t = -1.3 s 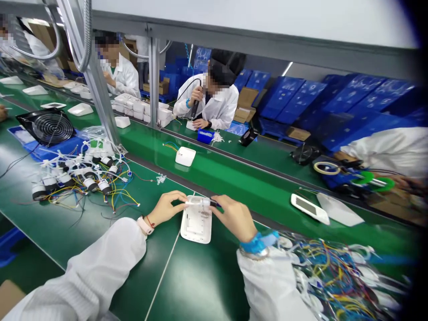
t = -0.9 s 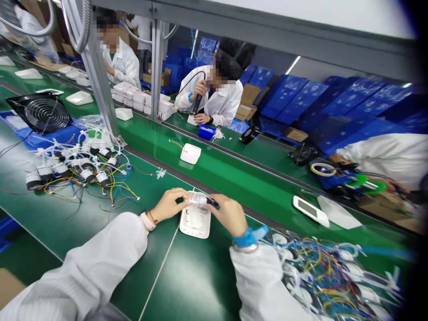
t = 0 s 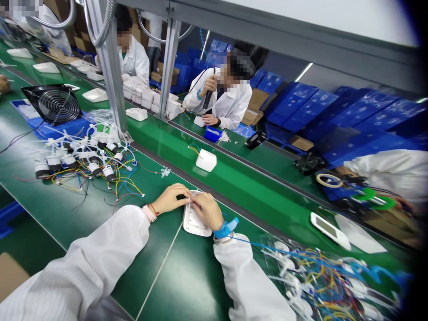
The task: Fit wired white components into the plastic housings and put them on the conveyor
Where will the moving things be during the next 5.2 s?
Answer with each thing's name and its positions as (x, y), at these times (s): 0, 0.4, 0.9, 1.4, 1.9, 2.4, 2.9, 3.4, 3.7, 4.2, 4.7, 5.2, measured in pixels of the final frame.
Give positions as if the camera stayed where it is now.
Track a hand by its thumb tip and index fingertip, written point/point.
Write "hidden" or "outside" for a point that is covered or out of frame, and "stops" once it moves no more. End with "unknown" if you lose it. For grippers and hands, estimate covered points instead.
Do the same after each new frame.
wired white pump component: (195, 197) (195, 199) (195, 201) (196, 202) (195, 200) (195, 200) (195, 200) (195, 202) (196, 201) (199, 206) stops
left hand: (192, 202)/(191, 200) (191, 211)/(195, 194) (188, 209)/(196, 196) (190, 206)/(192, 205) (191, 207)/(191, 207) (192, 207)/(191, 206) (191, 207)/(193, 200) (189, 220)/(197, 195) stops
right hand: (192, 203)/(189, 201) (193, 205)/(190, 207) (192, 207)/(191, 211) (198, 201)/(193, 199) (195, 205)/(193, 206) (194, 205)/(193, 206) (194, 209)/(190, 208) (190, 210)/(187, 210) (192, 209)/(189, 209) (208, 215)/(210, 216) (205, 216)/(204, 217) (205, 216)/(204, 213)

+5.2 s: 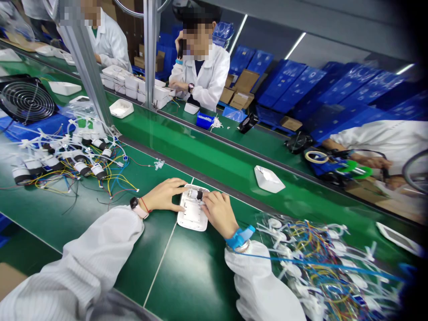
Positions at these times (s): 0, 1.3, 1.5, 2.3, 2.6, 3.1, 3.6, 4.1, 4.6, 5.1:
white plastic housing: (193, 210) (200, 213) (200, 211) (198, 210) (198, 210) (198, 209) (197, 209) (190, 212) (190, 214) (191, 221)
left hand: (184, 211)/(191, 190) (200, 203)/(199, 202) (201, 202)/(198, 202) (202, 202)/(197, 202) (202, 200)/(198, 199) (202, 201)/(198, 204) (193, 212)/(196, 181) (188, 213)/(198, 189) (188, 212)/(198, 190) (198, 222)/(205, 206)
right hand: (202, 203)/(201, 201) (203, 206)/(202, 205) (203, 206)/(202, 204) (202, 205)/(202, 203) (206, 204)/(205, 201) (205, 206)/(202, 203) (202, 202)/(200, 200) (202, 208)/(200, 203) (197, 209)/(198, 206) (217, 201)/(212, 198)

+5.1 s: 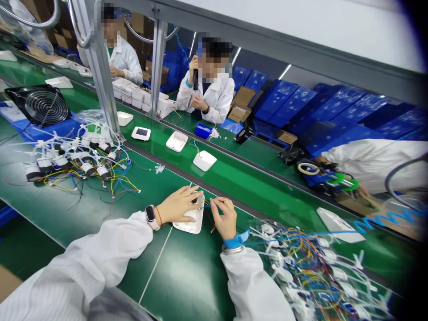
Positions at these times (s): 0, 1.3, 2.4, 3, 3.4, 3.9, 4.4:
white plastic housing: (189, 215) (170, 156) (160, 126) hidden hidden hidden hidden
white plastic housing: (177, 141) (177, 141) hidden (186, 190) (179, 211) (176, 214) (176, 213)
wired white pump component: (195, 200) (187, 157) hidden hidden hidden hidden hidden
wired white pump component: hidden hidden hidden (98, 167) (106, 164) (145, 184) (150, 181)
left hand: (195, 223)/(202, 208) (166, 192)/(176, 187) (172, 199)/(181, 195) (99, 151)/(101, 156) (90, 138)/(103, 139) (152, 172)/(152, 175) (154, 176)/(155, 172)
right hand: (213, 203)/(209, 201) (185, 150)/(184, 155) unknown

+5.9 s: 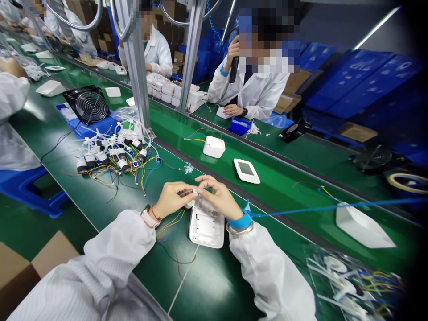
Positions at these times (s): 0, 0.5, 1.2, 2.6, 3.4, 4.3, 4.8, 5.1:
white plastic housing: (207, 224) (207, 224) (207, 224) (207, 224) (207, 224) (222, 226) stops
wired white pump component: (190, 201) (191, 201) (192, 201) (211, 220) (229, 207) (223, 204) stops
left hand: (197, 193)/(198, 190) (197, 194)/(199, 191) (198, 196)/(200, 193) (238, 211)/(227, 210) (221, 207)/(221, 206) (221, 208)/(220, 207) (217, 221)/(223, 203) (216, 220)/(224, 195)
right hand: (196, 189)/(198, 192) (198, 191)/(198, 194) (198, 191)/(199, 195) (204, 232)/(210, 202) (235, 214)/(235, 209) (224, 211)/(220, 208) (219, 215)/(212, 211) (216, 213)/(212, 213)

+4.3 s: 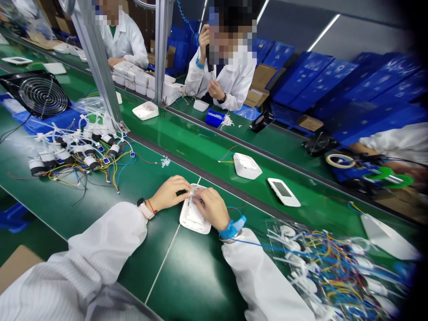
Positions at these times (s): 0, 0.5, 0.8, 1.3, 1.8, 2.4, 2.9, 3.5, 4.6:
white plastic housing: (195, 212) (197, 211) (197, 210) (198, 208) (198, 210) (197, 212) (200, 211) (199, 212) (199, 201)
wired white pump component: (196, 192) (196, 191) (198, 192) (201, 194) (200, 194) (205, 195) (202, 194) (202, 195) (205, 189)
left hand: (193, 195)/(193, 194) (190, 208)/(195, 191) (189, 207)/(197, 183) (190, 204)/(195, 183) (194, 201)/(201, 186) (205, 197)/(203, 197) (199, 210)/(203, 185) (197, 210)/(204, 187) (172, 176)/(174, 164)
right hand: (197, 198)/(193, 196) (193, 203)/(187, 200) (190, 201)/(187, 202) (215, 200)/(215, 200) (211, 200)/(208, 201) (207, 204)/(208, 203) (210, 206)/(208, 201) (206, 208)/(207, 209) (209, 183)/(203, 182)

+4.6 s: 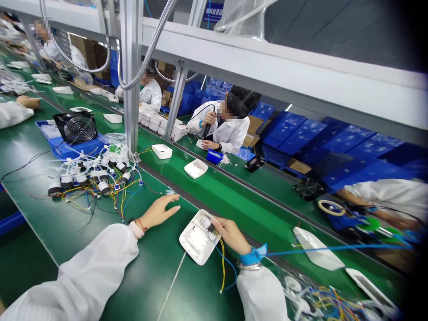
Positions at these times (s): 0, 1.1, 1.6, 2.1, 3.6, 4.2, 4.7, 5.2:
white plastic housing: (201, 237) hidden (193, 151) (193, 151) hidden hidden hidden hidden
white plastic housing: (195, 169) (195, 169) (195, 169) (209, 173) (185, 260) (189, 256) (185, 258) (179, 262)
wired white pump component: hidden hidden hidden hidden (71, 151) (69, 143) (112, 176) (56, 118)
left hand: (179, 208)/(181, 197) (187, 222)/(190, 211) (186, 223)/(190, 211) (186, 223)/(189, 214) (71, 136)/(74, 134) (54, 132)/(56, 120) (105, 165)/(117, 161) (66, 86)/(42, 67)

